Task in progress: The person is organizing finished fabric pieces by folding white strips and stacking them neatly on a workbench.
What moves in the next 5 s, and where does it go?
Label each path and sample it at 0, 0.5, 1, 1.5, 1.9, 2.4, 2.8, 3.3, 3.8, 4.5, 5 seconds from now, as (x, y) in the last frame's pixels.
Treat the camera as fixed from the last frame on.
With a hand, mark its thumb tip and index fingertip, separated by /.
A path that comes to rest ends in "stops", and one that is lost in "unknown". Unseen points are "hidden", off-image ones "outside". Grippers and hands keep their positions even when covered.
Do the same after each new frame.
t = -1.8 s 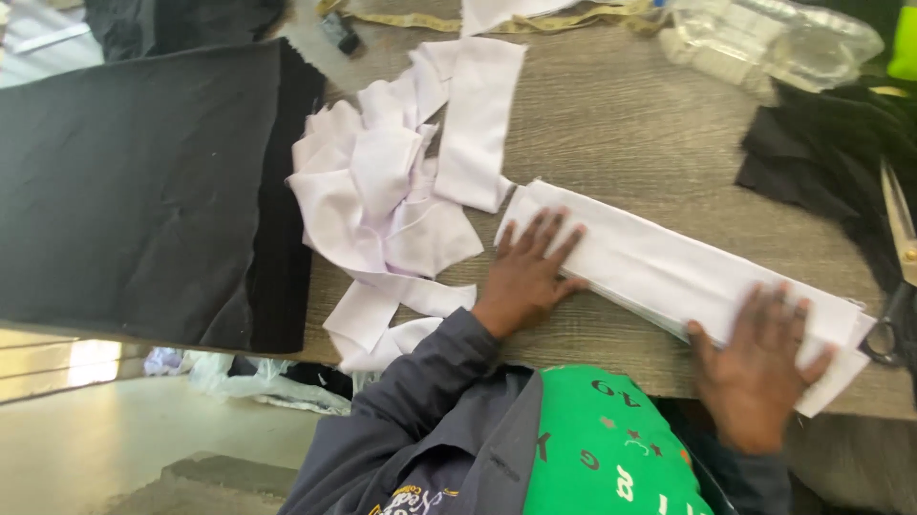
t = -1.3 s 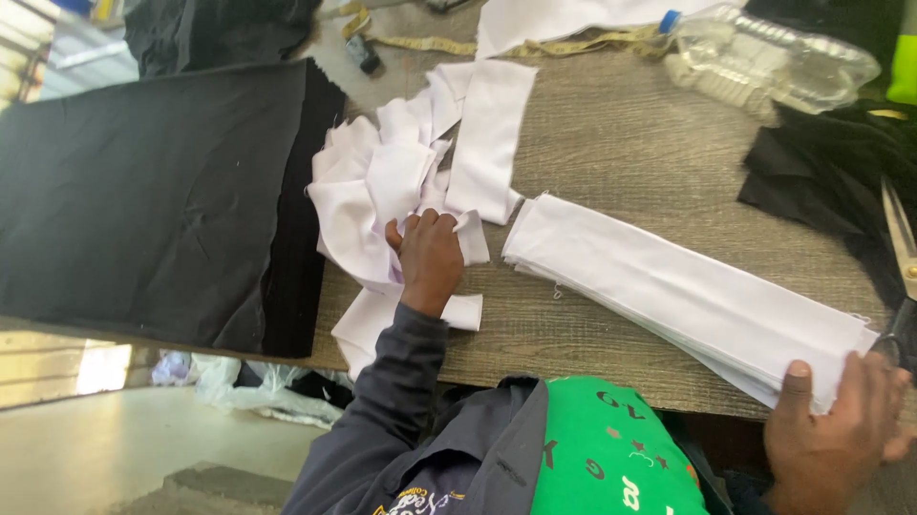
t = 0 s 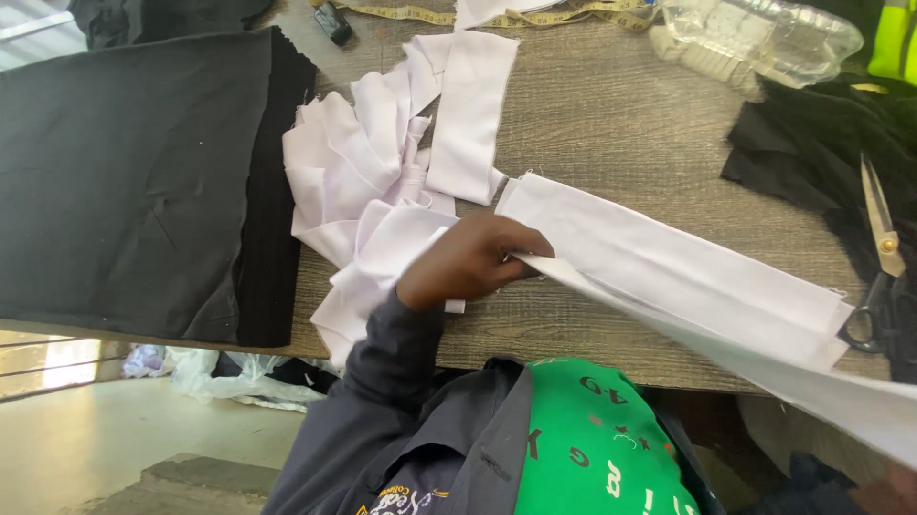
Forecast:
white fabric strip: (724, 355) (667, 276) (656, 272) (656, 272) (656, 272) (656, 272) (656, 272) (656, 272) (656, 272) hidden hidden
white fabric strip: hidden hidden (415, 258) (411, 254) (405, 256) (410, 253) (419, 261) (513, 246) (637, 371) (675, 274) (669, 278)
black-handled tailor's scissors: (888, 260) (888, 260) (871, 260) outside (579, 329) (538, 274) (882, 270) (886, 277) (896, 290) stops
left hand: (536, 265)/(556, 252) (530, 190)/(526, 191) (485, 245)/(475, 229) (471, 232)/(476, 223) (469, 234)/(456, 236) (464, 239)/(459, 239) (421, 221)/(422, 215) (481, 188)/(488, 170) (536, 341)/(542, 321) (532, 202)/(516, 205) (452, 235)/(443, 221)

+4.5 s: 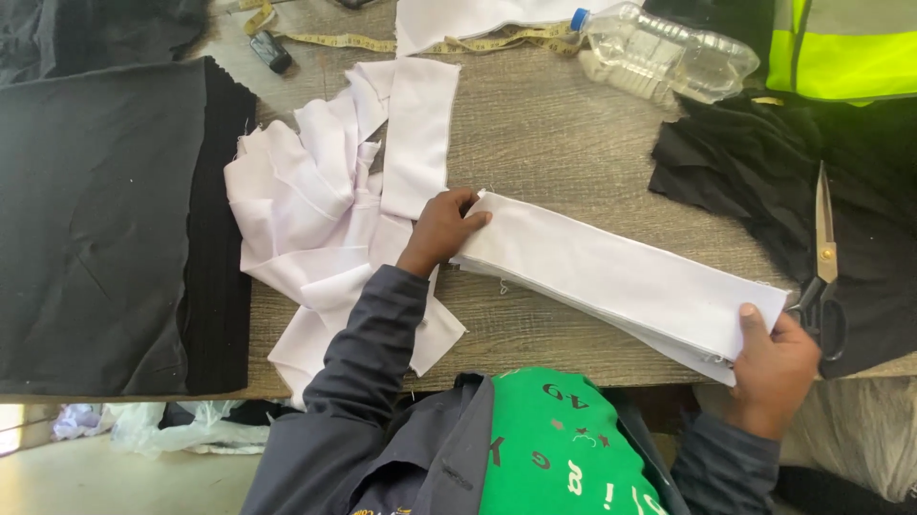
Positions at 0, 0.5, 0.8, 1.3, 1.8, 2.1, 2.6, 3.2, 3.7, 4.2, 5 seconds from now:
white fabric strip: hidden (401, 287) (402, 290) (439, 288) (531, 319) (624, 312) (628, 282) stops
white fabric strip: hidden hidden hidden hidden hidden hidden hidden (376, 321) (373, 319) (516, 280) (528, 298)
left hand: (486, 214)/(471, 218) (411, 252)/(401, 239) (393, 279)/(397, 284) (442, 284)/(425, 285) (501, 328)/(472, 323) (508, 308)/(505, 268) (500, 217)/(481, 212) (423, 238)/(416, 222) (408, 328)/(402, 302) (500, 296)/(490, 292) (442, 245)/(419, 277)
right hand: (748, 307)/(742, 315) (777, 332)/(775, 325) (752, 309)/(736, 307) (569, 343)/(565, 315) (553, 361)/(559, 366) (707, 373)/(702, 357) (768, 322)/(768, 319) (795, 356)/(794, 342) (769, 335)/(754, 329) (641, 346)/(639, 320) (591, 344)/(589, 335)

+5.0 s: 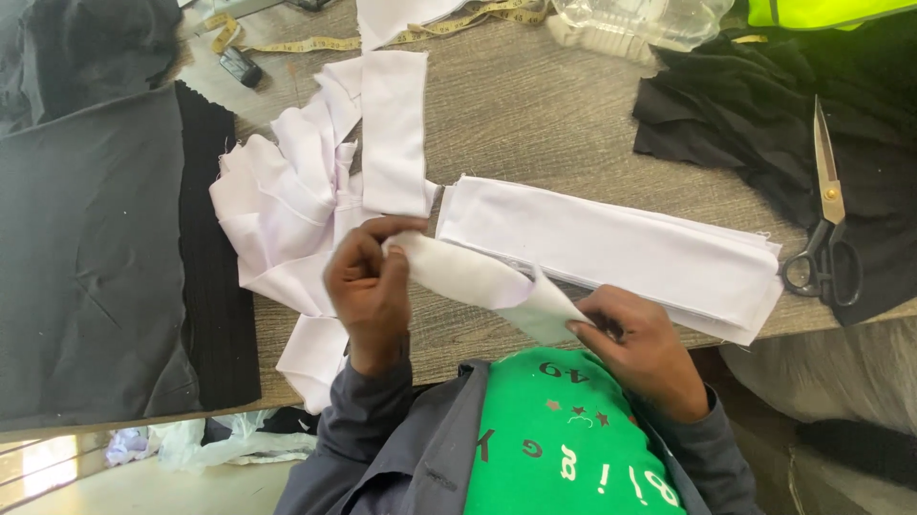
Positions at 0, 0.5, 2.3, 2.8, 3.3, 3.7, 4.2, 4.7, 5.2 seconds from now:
white fabric strip: (494, 286) (582, 285) (745, 365) (744, 373) (741, 386) (641, 275) (611, 249) (586, 255) (586, 255)
white fabric strip: (394, 133) (394, 133) (394, 133) (394, 133) (394, 133) (394, 133) (394, 133) (394, 133) (370, 137)
left hand: (399, 243)/(377, 278) (436, 261)/(432, 246) (515, 330)/(513, 327) (604, 381)/(641, 293) (545, 335)/(550, 324) (462, 203)/(465, 205) (462, 208)/(451, 208) (387, 230)/(367, 221) (345, 203)/(351, 194)
right hand: (573, 325)/(570, 316) (719, 319)/(722, 320) (897, 389)/(881, 374) unknown

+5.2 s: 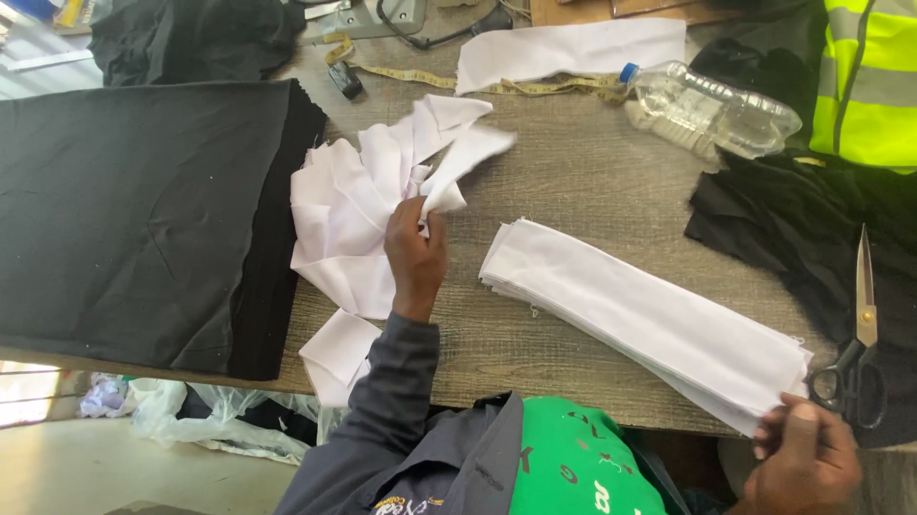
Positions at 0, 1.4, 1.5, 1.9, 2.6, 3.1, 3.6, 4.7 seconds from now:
white fabric strip: (458, 164) (739, 429) (737, 416) (726, 427) (647, 324) (641, 315) (520, 218) (520, 218)
left hand: (431, 215)/(436, 209) (592, 392)/(612, 370) (571, 364)/(575, 347) (590, 372)/(593, 365) (539, 248)/(526, 243) (504, 230)/(497, 232) (469, 52)/(464, 46) (490, 28)/(475, 5)
right hand: (798, 407)/(779, 396) outside/(854, 417) outside/(896, 435) (895, 479)/(899, 431) (776, 396)/(767, 398) (797, 420)/(805, 408) (739, 282)/(739, 260) (495, 29)/(502, 26)

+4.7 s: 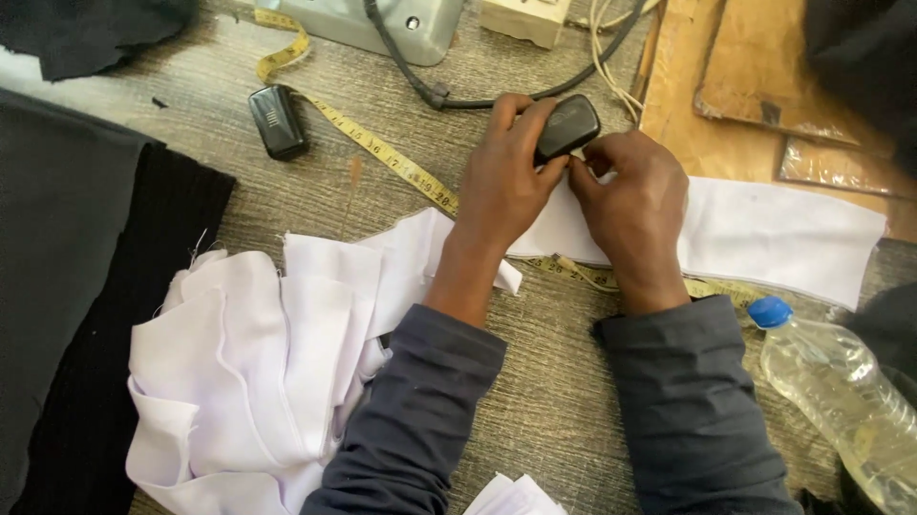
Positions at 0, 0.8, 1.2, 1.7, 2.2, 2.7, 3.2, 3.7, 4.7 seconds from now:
black JBL earbud case: (278, 122) (278, 122) (278, 122) (287, 83) (559, 115) (561, 122) stops
white charging cable: (602, 143) (583, 160) (584, 161) (562, 159) (607, 154) (595, 147) stops
left hand: (567, 156)/(554, 102) (559, 150)/(543, 97) (486, 103)/(449, 61) (315, 104)/(254, 67) (566, 152)/(561, 84) (568, 152)/(563, 88) (575, 156)/(579, 99) (571, 154)/(576, 101) (563, 154)/(572, 98)
right hand: (575, 161)/(589, 162) (575, 164)/(580, 151) (577, 167)/(584, 160) (560, 168)/(564, 150) (592, 157)/(596, 142) (587, 152)/(597, 142) (593, 151)/(600, 145) (591, 150)/(596, 158) (588, 147)/(596, 157)

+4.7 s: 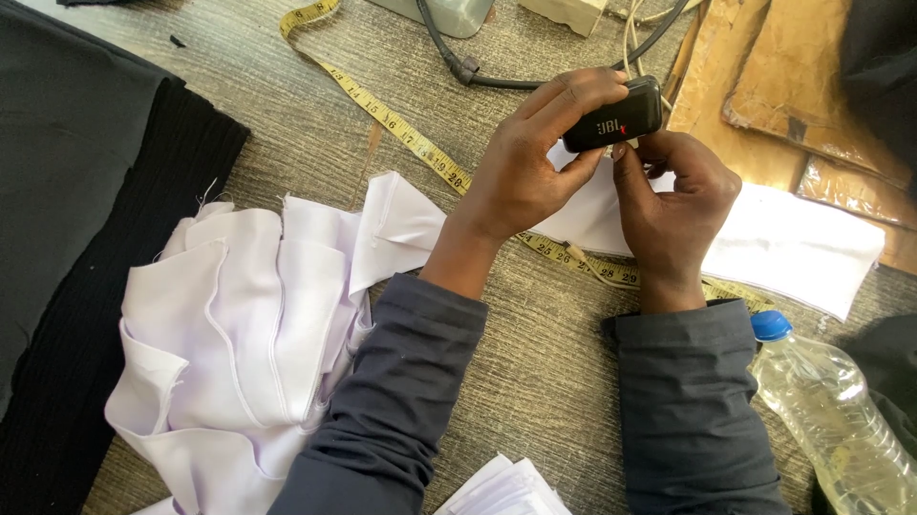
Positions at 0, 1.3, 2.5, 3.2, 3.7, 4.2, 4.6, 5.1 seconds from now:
black JBL earbud case: (612, 116) (526, 162) (527, 172) (520, 203) stops
white charging cable: (630, 147) (598, 193) (599, 206) (599, 206) (599, 206) (599, 206) (599, 206) hidden
left hand: (600, 147)/(624, 88) (522, 194)/(537, 133) (504, 181)/(496, 129) outside outside unknown
right hand: (626, 143)/(632, 153) (646, 144)/(629, 129) (803, 152)/(786, 124) unknown

